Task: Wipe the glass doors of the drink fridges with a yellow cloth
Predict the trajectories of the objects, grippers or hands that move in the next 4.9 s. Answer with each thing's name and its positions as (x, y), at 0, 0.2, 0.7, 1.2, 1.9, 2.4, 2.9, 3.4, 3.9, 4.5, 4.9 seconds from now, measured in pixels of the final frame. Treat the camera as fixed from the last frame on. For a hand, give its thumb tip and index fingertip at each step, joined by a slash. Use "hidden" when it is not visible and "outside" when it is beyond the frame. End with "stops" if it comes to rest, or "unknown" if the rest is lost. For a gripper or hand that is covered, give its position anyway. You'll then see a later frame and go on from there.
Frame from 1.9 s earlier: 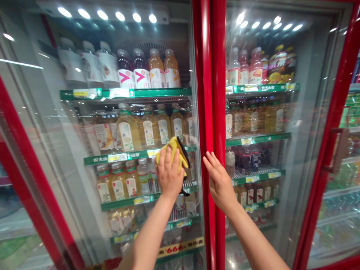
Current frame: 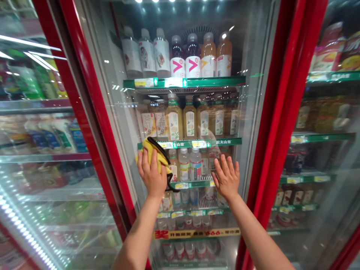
yellow cloth with black trim: (155, 156) (180, 172) (169, 173) (150, 171) (115, 157) (114, 158) (117, 151) (132, 149) (153, 132) (160, 141) (158, 119)
left hand: (161, 164)/(156, 150) (182, 179)/(188, 168) (175, 181)/(173, 169) (154, 177)/(157, 165) (121, 166)/(115, 151) (121, 165)/(115, 152) (122, 160)/(122, 146) (139, 157)/(141, 142) (157, 145)/(162, 129) (163, 152)/(170, 139) (166, 132)/(167, 112)
right hand: (213, 172)/(215, 160) (209, 176)/(202, 165) (197, 180)/(189, 169) (196, 182)/(190, 172) (194, 184)/(189, 174) (193, 184)/(188, 175) (193, 184)/(188, 174) (193, 182)/(188, 173) (194, 180)/(187, 172) (195, 179)/(187, 169) (195, 178)/(187, 168)

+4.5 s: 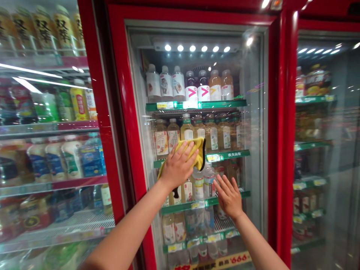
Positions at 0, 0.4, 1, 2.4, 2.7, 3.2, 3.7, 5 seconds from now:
yellow cloth with black trim: (188, 154) (188, 134) (197, 127) (239, 143) (244, 120) (258, 134) (276, 106) (261, 105)
left hand: (190, 165)/(200, 151) (194, 145)/(198, 128) (203, 137)/(205, 120) (243, 154)/(253, 140) (249, 128)/(252, 112) (260, 143)/(266, 131) (279, 113)/(282, 99) (264, 114)/(265, 100)
right hand: (219, 191)/(213, 181) (219, 191)/(213, 180) (228, 183)/(218, 175) (268, 170)/(256, 164) (279, 162)/(268, 155) (299, 157)/(289, 151) (310, 140)/(301, 133) (295, 143)/(286, 135)

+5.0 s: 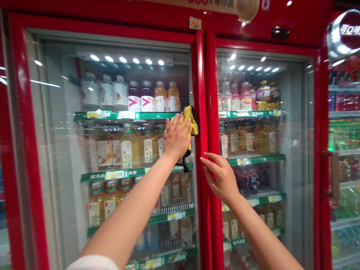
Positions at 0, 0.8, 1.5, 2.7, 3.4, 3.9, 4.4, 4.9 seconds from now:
yellow cloth with black trim: (186, 124) (170, 139) (155, 135) (81, 132) (79, 159) (36, 158) (26, 161) (31, 116)
left hand: (189, 134)/(190, 119) (175, 148)/(176, 132) (159, 147)/(163, 130) (91, 144)/(86, 126) (82, 169)/(82, 150) (47, 168)/(44, 151) (42, 168)/(23, 151) (39, 125)/(30, 108)
right hand: (207, 168)/(199, 160) (192, 146)/(183, 132) (189, 149)/(181, 135) (137, 164)/(127, 148) (120, 171)/(102, 159) (104, 172)/(80, 160) (103, 173)/(76, 162) (104, 172)/(77, 162)

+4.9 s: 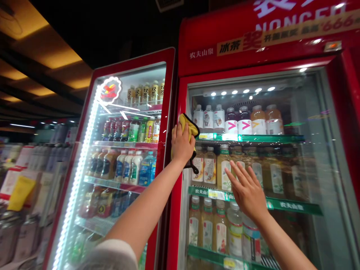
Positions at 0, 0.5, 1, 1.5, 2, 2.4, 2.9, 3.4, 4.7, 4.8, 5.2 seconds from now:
yellow cloth with black trim: (187, 130) (190, 129) (197, 126) (208, 132) (235, 143) (263, 128) (271, 111) (270, 112) (327, 132) (323, 147) (359, 130)
left hand: (191, 136)/(187, 124) (198, 135)/(193, 121) (204, 131)/(198, 118) (212, 140)/(210, 126) (236, 153)/(243, 138) (268, 138)/(272, 122) (278, 120)/(286, 102) (281, 121)/(279, 107) (343, 143)/(348, 126) (333, 157)/(346, 144) outside
right hand: (234, 182)/(225, 168) (233, 182)/(225, 167) (255, 167)/(245, 157) (278, 167)/(264, 156) (302, 173)/(284, 161) (307, 172)/(287, 163) (324, 170)/(303, 160) (349, 167)/(328, 159) outside outside outside

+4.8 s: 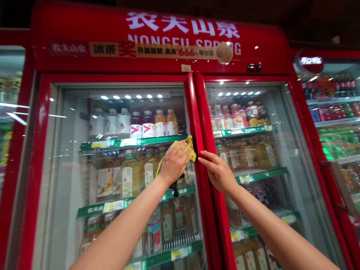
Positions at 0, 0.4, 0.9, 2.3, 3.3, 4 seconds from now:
yellow cloth with black trim: (181, 152) (195, 138) (197, 129) (173, 131) (149, 133) (134, 128)
left hand: (186, 159)/(192, 148) (198, 145)/(202, 133) (199, 138)/(205, 128) (179, 136)/(180, 123) (154, 139)/(154, 126) (136, 133)/(139, 120)
right hand: (209, 165)/(195, 159) (219, 155)/(206, 146) (217, 142)/(206, 131) (196, 143)/(186, 135) (182, 148)/(173, 137) (157, 155)/(148, 142)

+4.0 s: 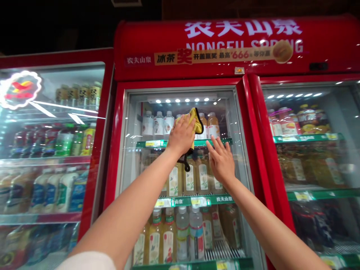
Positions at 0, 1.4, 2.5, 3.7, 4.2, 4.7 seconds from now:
yellow cloth with black trim: (190, 126) (129, 130) (124, 123) (118, 212) (114, 224) (142, 151)
left hand: (193, 131)/(194, 119) (135, 134)/(132, 122) (130, 124)/(124, 114) (124, 224)/(122, 203) (119, 234)/(122, 214) (148, 159)/(149, 143)
right hand: (212, 154)/(204, 141) (188, 168)/(182, 153) (187, 168)/(179, 155) (151, 222)/(135, 210) (149, 225)/(135, 212) (172, 176)/(162, 160)

